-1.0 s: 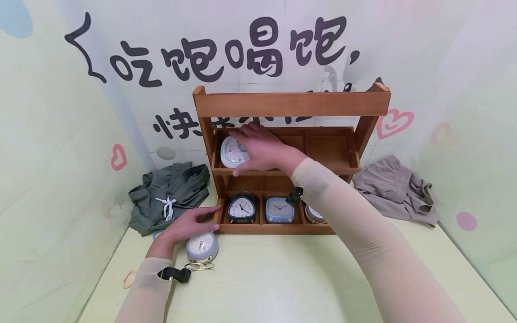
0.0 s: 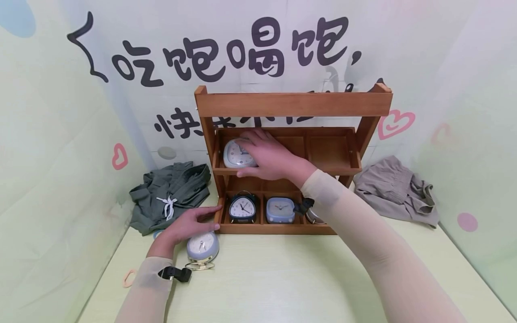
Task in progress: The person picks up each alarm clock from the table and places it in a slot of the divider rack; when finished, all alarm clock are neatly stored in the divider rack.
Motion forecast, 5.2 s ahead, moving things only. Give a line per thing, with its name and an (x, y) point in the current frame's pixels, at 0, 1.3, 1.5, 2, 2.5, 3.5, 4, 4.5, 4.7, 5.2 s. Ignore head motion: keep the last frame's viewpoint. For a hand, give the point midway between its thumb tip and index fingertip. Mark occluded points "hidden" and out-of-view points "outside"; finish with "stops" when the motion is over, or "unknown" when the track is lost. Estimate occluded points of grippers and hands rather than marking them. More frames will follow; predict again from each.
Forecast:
blue twin-bell alarm clock: hidden (374, 241) (374, 241) (374, 241) (374, 241) (377, 239) (379, 240) (379, 237) (378, 234) (379, 225)
right hand: (236, 158) (330, 205) (341, 209) (357, 218) (367, 228) (376, 241) (379, 241) (379, 241) (380, 236) (379, 227)

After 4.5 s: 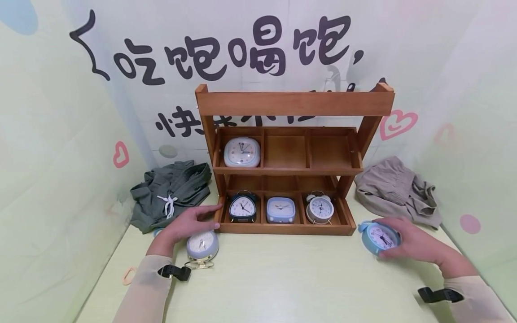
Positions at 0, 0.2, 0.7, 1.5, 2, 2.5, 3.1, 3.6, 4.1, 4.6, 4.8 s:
blue twin-bell alarm clock: (380, 238) (379, 234) (380, 226) (358, 216) (341, 204) (319, 174) (295, 150) (286, 146) stops
right hand: (380, 241) (381, 237) (380, 228) (358, 221) (338, 207) (317, 177) (291, 150) (282, 145) stops

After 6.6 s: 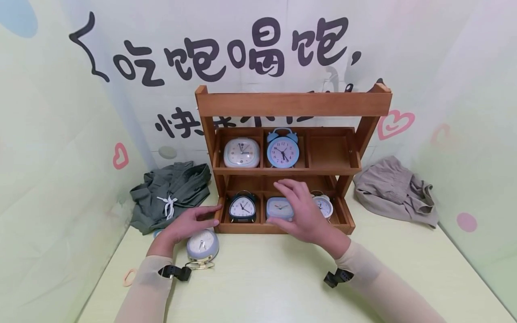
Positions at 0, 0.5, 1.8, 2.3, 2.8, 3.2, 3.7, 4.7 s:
round lavender alarm clock with gold stand: (203, 246) (203, 246) (203, 246) (203, 246) (213, 247) (228, 250) (226, 249) (239, 254)
right hand: (272, 204) (249, 232) (212, 261) (204, 259) (215, 262) (229, 260) (220, 247) (234, 254)

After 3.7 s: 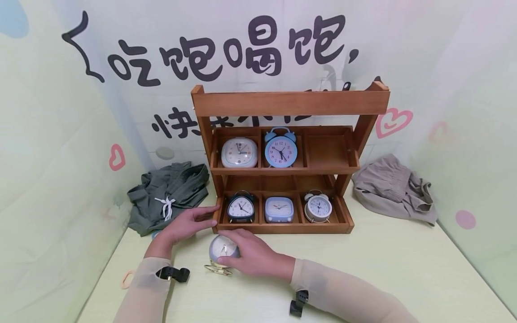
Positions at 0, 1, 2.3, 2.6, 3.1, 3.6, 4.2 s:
round lavender alarm clock with gold stand: (225, 250) (238, 255) (305, 203) (320, 179) (332, 150) (329, 143) hidden
right hand: (218, 248) (233, 254) (302, 208) (318, 183) (331, 154) (328, 146) unknown

